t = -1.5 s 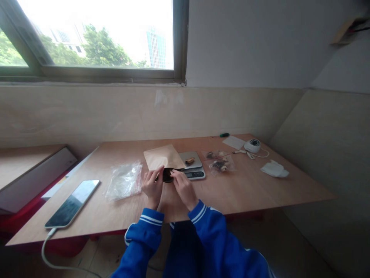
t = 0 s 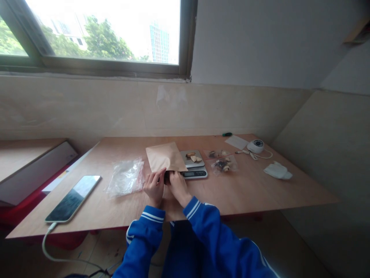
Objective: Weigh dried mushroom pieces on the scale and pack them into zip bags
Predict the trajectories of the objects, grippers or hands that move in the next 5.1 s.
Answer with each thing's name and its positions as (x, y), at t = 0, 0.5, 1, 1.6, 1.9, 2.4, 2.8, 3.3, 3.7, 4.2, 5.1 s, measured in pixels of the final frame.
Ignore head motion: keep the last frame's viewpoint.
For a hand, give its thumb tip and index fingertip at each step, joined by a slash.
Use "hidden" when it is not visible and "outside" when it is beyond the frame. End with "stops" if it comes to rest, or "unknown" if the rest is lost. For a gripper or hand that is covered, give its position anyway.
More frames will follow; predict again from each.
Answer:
brown dried mushroom piece: hidden (193, 170) (188, 161) stops
dark dried mushroom piece: hidden hidden hidden hidden hidden (185, 180) (195, 162) stops
left hand: (163, 173)/(164, 168) (161, 173)/(162, 169) (162, 173)/(163, 169) (159, 173)/(160, 169) (159, 173)/(160, 169) (154, 173)/(155, 169) (155, 173)/(157, 170) stops
right hand: (168, 178)/(168, 172) (192, 177)/(194, 167) (190, 170)/(186, 165) (161, 173)/(158, 171) (161, 172)/(159, 172) (189, 180)/(188, 174) (198, 161)/(197, 160) (195, 168)/(188, 166) (162, 183)/(158, 178) (159, 175)/(155, 171) (168, 179)/(163, 174)

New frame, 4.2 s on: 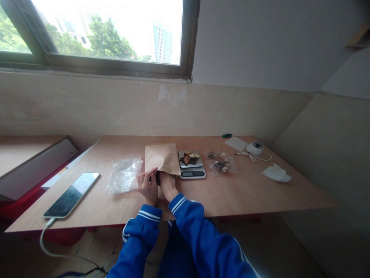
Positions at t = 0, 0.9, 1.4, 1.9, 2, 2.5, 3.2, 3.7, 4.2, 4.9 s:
dark dried mushroom piece: hidden (163, 179) (196, 163) (197, 161) (197, 161) (197, 161) (197, 161) (197, 161) hidden hidden
small dried mushroom piece: hidden hidden hidden hidden hidden hidden hidden (175, 180) (187, 163) (187, 163)
right hand: (157, 174)/(154, 170) (166, 178)/(161, 174) (200, 165)/(200, 164) (202, 158)/(203, 157) (202, 159)/(203, 157) (162, 182)/(158, 176) (162, 177)/(159, 176) (176, 183)/(176, 174) (187, 165)/(185, 164) (211, 176)/(205, 173)

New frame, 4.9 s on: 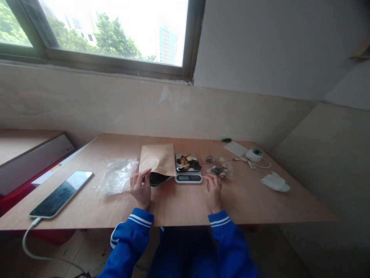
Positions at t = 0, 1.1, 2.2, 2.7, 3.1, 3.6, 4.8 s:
small clear zip bag: hidden hidden hidden (117, 175) (116, 177) (177, 166) (184, 170)
left hand: (148, 174)/(149, 170) (145, 170)/(145, 168) (143, 171)/(144, 169) (131, 176)/(129, 170) (127, 175)/(125, 174) (172, 184)/(174, 174) (169, 174)/(168, 174)
right hand: (207, 181)/(202, 178) (203, 177)/(200, 171) (210, 190)/(208, 186) (215, 189)/(212, 187) (217, 189)/(214, 186) (181, 186)/(179, 176) (196, 164)/(195, 165)

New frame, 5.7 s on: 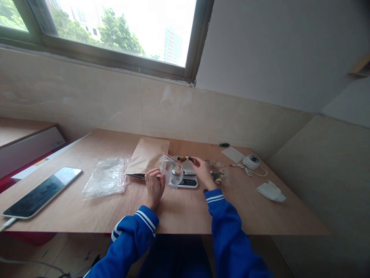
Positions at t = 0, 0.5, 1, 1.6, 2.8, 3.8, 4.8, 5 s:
small clear zip bag: (172, 171) (176, 177) (175, 181) (173, 178) (166, 174) (165, 173) (159, 177) (161, 177)
handful of dried mushroom pieces: (190, 161) (179, 162) (177, 164) (175, 169) (165, 188) (164, 188) stops
left hand: (162, 174)/(161, 173) (164, 175)/(165, 173) (171, 176)/(170, 175) (166, 177)/(164, 176) (159, 178)/(157, 177) (158, 177)/(157, 176) (160, 178)/(157, 177) (161, 181)/(160, 180)
right hand: (189, 161)/(188, 159) (176, 164)/(176, 165) (176, 165)/(174, 165) (176, 174)/(173, 164) (182, 168)/(182, 162) (182, 160)/(183, 156) (164, 170)/(158, 172) (161, 172)/(157, 174)

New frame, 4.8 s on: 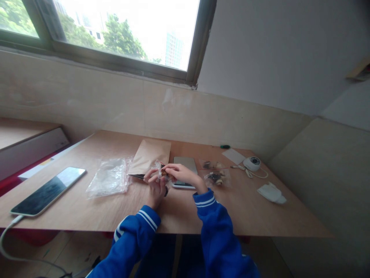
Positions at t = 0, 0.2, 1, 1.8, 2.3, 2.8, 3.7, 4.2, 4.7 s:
small clear zip bag: (161, 177) (163, 177) (167, 178) (177, 187) (181, 190) (183, 190) stops
handful of dried mushroom pieces: (165, 190) (166, 190) (169, 188) (178, 191) (180, 195) (183, 195) stops
left hand: (162, 179)/(159, 177) (163, 182)/(162, 180) (156, 182)/(156, 177) (160, 176)/(161, 180) (163, 177)/(164, 180) (167, 178)/(166, 179) (171, 179)/(170, 177) (171, 177)/(171, 176) (172, 178)/(170, 178)
right hand: (166, 170)/(160, 172) (164, 172)/(159, 174) (175, 178)/(172, 177) (190, 183)/(189, 182) (195, 185)/(192, 184) (202, 186)/(197, 184) (204, 188)/(200, 186) stops

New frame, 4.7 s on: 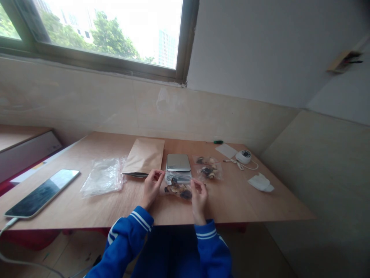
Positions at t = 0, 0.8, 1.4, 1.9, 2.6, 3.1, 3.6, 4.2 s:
small clear zip bag: (177, 186) (176, 187) (177, 187) (176, 188) (176, 188) (175, 187) (170, 186) (168, 186)
handful of dried mushroom pieces: (177, 190) (176, 191) (177, 190) (177, 191) (176, 192) (175, 190) (169, 189) (167, 190)
right hand: (193, 182)/(193, 181) (188, 182)/(187, 181) (190, 182)/(189, 182) (190, 182)/(189, 182) (186, 184)/(185, 184) (184, 181)/(185, 174) (171, 176)/(169, 179) (169, 178)/(168, 178)

